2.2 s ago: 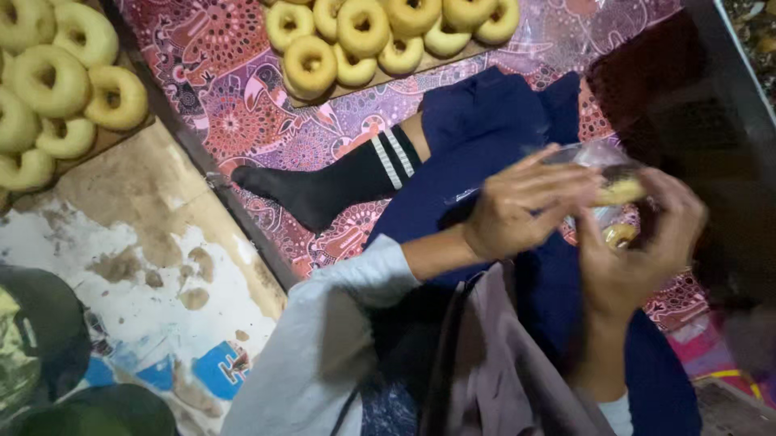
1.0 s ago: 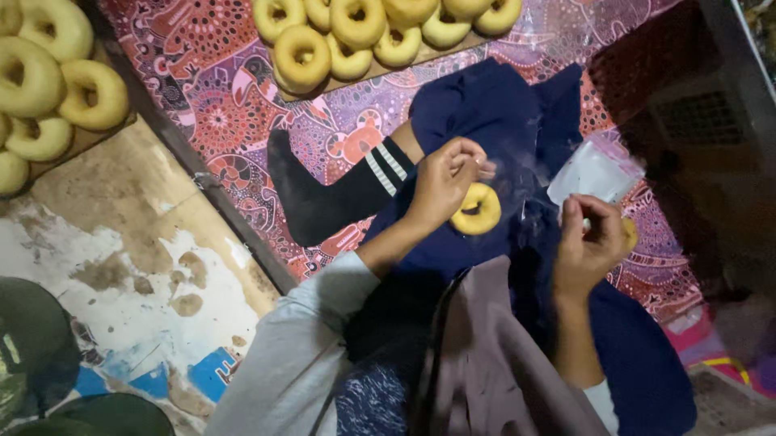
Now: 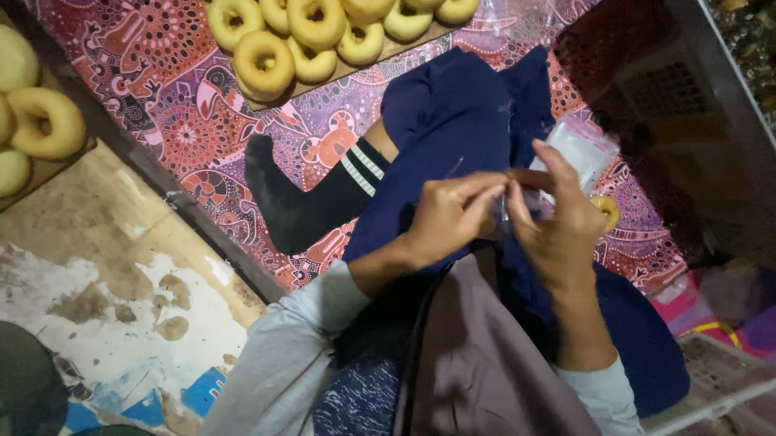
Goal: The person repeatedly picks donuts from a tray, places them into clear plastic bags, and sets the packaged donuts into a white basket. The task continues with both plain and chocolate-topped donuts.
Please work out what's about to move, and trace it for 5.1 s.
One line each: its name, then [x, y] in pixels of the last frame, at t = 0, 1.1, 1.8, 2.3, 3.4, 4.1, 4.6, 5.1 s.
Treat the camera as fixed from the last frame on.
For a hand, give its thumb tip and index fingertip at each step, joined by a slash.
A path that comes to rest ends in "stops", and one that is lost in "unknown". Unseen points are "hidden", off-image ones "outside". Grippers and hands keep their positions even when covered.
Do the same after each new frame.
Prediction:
bagged chocolate donut: [491, 220] [475, 211] [493, 127] [601, 234] [624, 249] stops
chocolate-topped donut: hidden hidden hidden hidden hidden outside [652, 112] [584, 150]
clear plastic bag: hidden hidden hidden hidden [699, 154] [613, 71] [663, 96] [582, 139]
left hand: [498, 189]/[505, 178] [413, 178]/[415, 148] [454, 148]/[452, 158] [619, 185]/[628, 167] [665, 190]/[692, 178] [608, 65]/[618, 45] [641, 70]/[641, 44] [582, 170]/[598, 131]
right hand: [514, 186]/[545, 150] [524, 190]/[491, 179] [542, 164]/[535, 174] [626, 227]/[642, 214] [667, 185]/[707, 161] outside [632, 139]/[705, 104] [596, 158]/[597, 131]

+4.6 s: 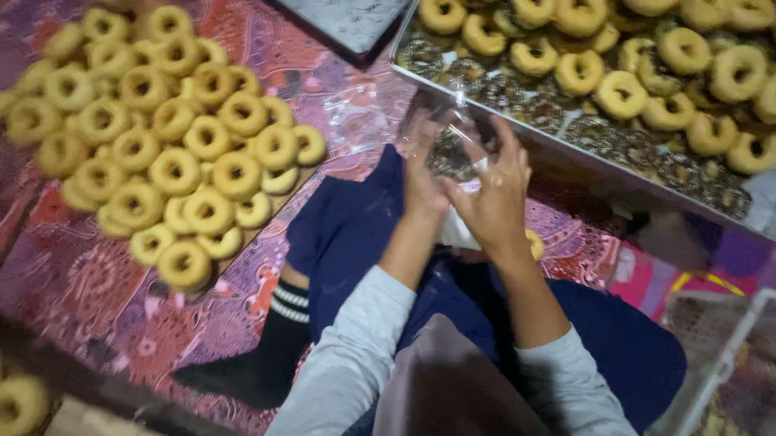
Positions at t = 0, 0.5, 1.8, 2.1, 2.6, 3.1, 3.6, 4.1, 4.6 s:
bagged donut: [514, 237] [514, 237] [514, 237] [514, 237] [514, 237] [514, 237] [514, 237] [514, 237] [545, 228]
bagged chocolate donut: [532, 246] [532, 246] [532, 246] [532, 246] [532, 246] [532, 246] [532, 246] [533, 235] [534, 226]
chocolate-topped donut: [453, 153] [423, 206] [382, 282] [375, 276] [376, 276] [385, 235] [403, 257] [544, 234] [534, 223]
clear plastic bag: [451, 139] [415, 200] [381, 274] [375, 270] [379, 261] [385, 235] [401, 255] [544, 234] [534, 223]
left hand: [427, 130]/[423, 108] [429, 223]/[413, 194] [362, 247]/[370, 240] [348, 252]/[358, 241] [326, 246]/[354, 245] [349, 242]/[351, 245] [383, 276]/[381, 282] [292, 311]/[276, 305] [307, 291]/[281, 280]
right hand: [447, 181]/[471, 137] [436, 207]/[430, 183] [373, 257]/[356, 226] [445, 220]/[440, 193] [394, 243]/[380, 240] [417, 211]/[410, 222] [435, 245]/[433, 238] [550, 232]/[571, 237] [531, 223]/[538, 224]

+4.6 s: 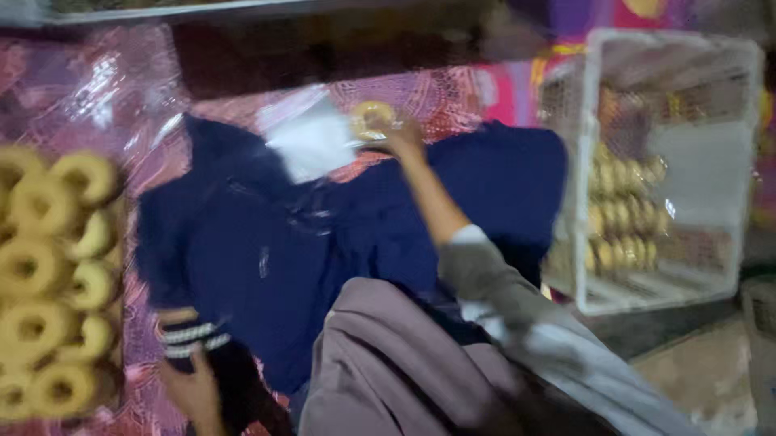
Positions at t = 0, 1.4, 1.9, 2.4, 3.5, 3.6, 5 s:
clear plastic bag: hidden hidden hidden [266, 132] [119, 59] outside [56, 267]
left hand: [204, 336]/[171, 345] [145, 337]/[138, 332] [123, 328]/[123, 327] [271, 122]/[264, 117] [144, 80]/[103, 53] [91, 16]/[78, 10] [119, 265]/[119, 258]

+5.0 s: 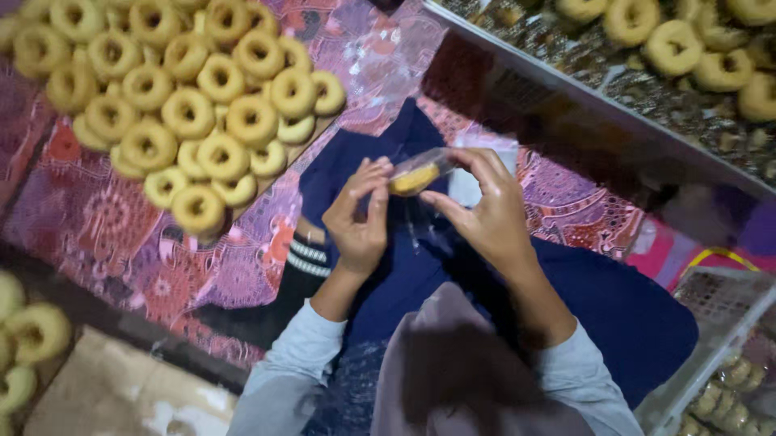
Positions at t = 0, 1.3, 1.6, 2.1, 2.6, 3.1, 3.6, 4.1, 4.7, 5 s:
chocolate-topped donut: [415, 177] [380, 241] [415, 188] [539, 192] [534, 202] stops
clear plastic bag: [418, 171] [383, 227] [417, 187] [539, 192] [533, 203] stops
chocolate-topped donut: hidden hidden hidden hidden hidden hidden hidden outside [464, 110] [476, 94]
clear plastic bag: hidden hidden hidden hidden [531, 159] [498, 161] [520, 144] [466, 111] [459, 78] [481, 89]
left hand: [381, 185]/[384, 181] [360, 212]/[372, 209] [390, 207]/[393, 208] [493, 157]/[492, 143] [527, 162]/[521, 127] [504, 152]/[502, 145] [554, 188]/[545, 157] [422, 78]/[437, 80] [406, 74]/[453, 40] [489, 154]/[433, 116]
right hand: [430, 197]/[452, 155] [425, 204]/[400, 204] [482, 189]/[478, 199] [562, 173]/[555, 170] [538, 142]/[540, 134] [533, 153]/[526, 147] [515, 169]/[534, 136] [608, 23]/outside [463, 143]/[501, 93] [465, 125]/[508, 73]

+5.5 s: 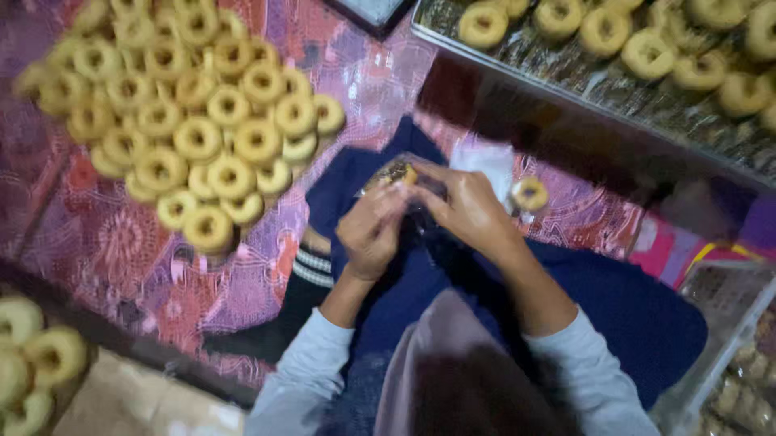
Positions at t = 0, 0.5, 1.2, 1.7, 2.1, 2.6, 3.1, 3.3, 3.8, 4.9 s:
chocolate-topped donut: [394, 178] [380, 257] [397, 229] [373, 183] [441, 193] [531, 201] stops
clear plastic bag: [390, 179] [365, 250] [389, 214] [374, 182] [438, 189] [526, 205] stops
clear plastic bag: hidden hidden hidden hidden hidden [484, 171] [494, 143] [495, 118] [402, 97] [442, 130]
left hand: [400, 202]/[404, 193] [371, 211]/[376, 207] [373, 226]/[361, 205] [343, 216]/[353, 221] [424, 209]/[421, 209] [469, 169]/[474, 163] [474, 124]/[468, 103] [498, 168]/[492, 139] [397, 91]/[370, 53] [428, 123]/[417, 99]
right hand: [424, 198]/[421, 171] [385, 233]/[372, 216] [414, 244]/[414, 215] [422, 196]/[419, 203] [463, 204]/[469, 189] [529, 169]/[550, 156] [508, 155]/[512, 139] [494, 154]/[504, 124] [462, 36]/[495, 10] [515, 196]/[549, 148]

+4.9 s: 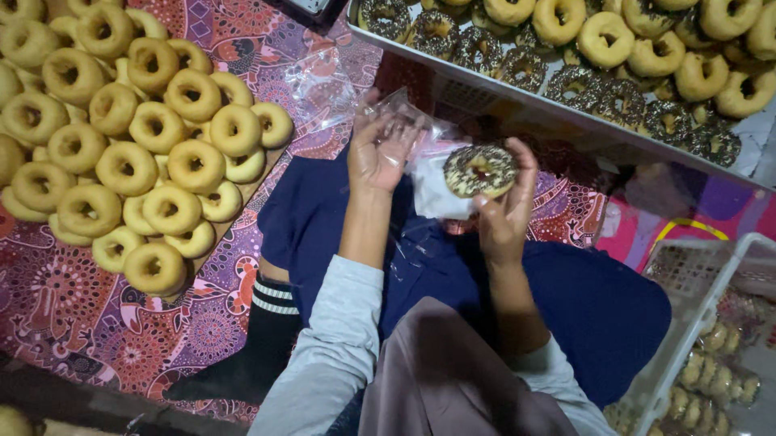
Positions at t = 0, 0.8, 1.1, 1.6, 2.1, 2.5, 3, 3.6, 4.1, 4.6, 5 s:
chocolate-topped donut: [480, 171] [430, 153] [416, 176] [369, 200] [341, 254] [343, 261] [358, 257] [356, 243] [359, 257] [366, 258] [374, 261]
clear plastic bag: [400, 127] [423, 140] [412, 176] [369, 200] [342, 236] [343, 244] [354, 248] [356, 220] [364, 240] [368, 236] [369, 243]
left hand: [384, 122]/[369, 96] [394, 157]/[386, 135] [406, 197]/[400, 191] [349, 208]/[348, 197] [308, 212]/[319, 217] [321, 216]/[325, 213] [340, 230]/[344, 219] [291, 229]/[307, 214] [323, 232]/[335, 234] [333, 230]/[333, 228] [341, 233]/[346, 235]
right hand: [481, 197]/[512, 141] [429, 177]/[450, 133] [412, 197]/[434, 148] [373, 214]/[382, 171] [361, 219]/[365, 206] [355, 232]/[354, 225] [348, 228]/[328, 197] [360, 244]/[351, 223] [399, 191]/[375, 194] [409, 200]/[382, 193] [393, 226]/[387, 228]

